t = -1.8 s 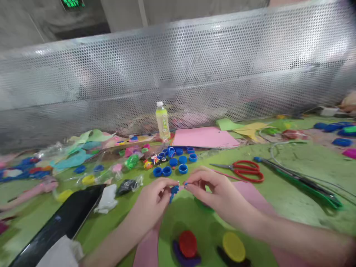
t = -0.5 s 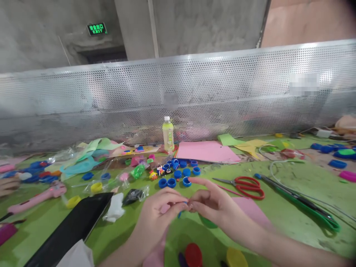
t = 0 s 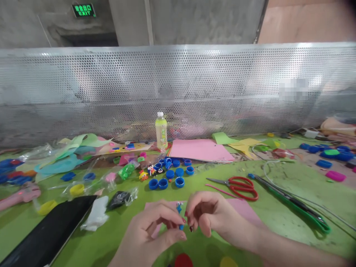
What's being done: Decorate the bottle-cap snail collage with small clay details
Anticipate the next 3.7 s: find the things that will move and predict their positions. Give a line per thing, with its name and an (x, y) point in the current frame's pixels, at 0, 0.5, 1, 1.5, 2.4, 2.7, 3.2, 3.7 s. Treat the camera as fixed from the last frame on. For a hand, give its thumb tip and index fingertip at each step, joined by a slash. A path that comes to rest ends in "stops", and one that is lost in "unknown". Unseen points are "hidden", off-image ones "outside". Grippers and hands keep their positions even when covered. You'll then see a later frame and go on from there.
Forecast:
white clay in plastic wrap: (97, 214) (97, 214) (97, 214) (97, 214) (97, 214) (97, 214) (95, 201) (180, 209)
left hand: (186, 230)/(182, 226) (184, 223)/(179, 229) (182, 217)/(181, 223) (187, 227)/(183, 231) (130, 214)/(141, 195) (66, 231)/(107, 210) (94, 205)/(104, 187) (176, 224)/(193, 194)
right hand: (200, 232)/(191, 218) (185, 227)/(177, 229) (191, 223)/(182, 226) (195, 223)/(186, 229) (191, 226)/(185, 230) (188, 231)/(193, 241) (211, 183)/(209, 178) (215, 189)/(214, 182)

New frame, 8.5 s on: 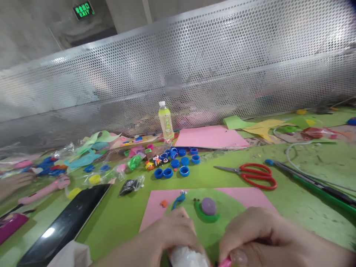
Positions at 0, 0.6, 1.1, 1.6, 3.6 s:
pink plastic sculpting tool: hidden hidden (217, 262) (215, 257) (229, 193)
left hand: outside outside/(202, 262) outside outside/(192, 264) unknown

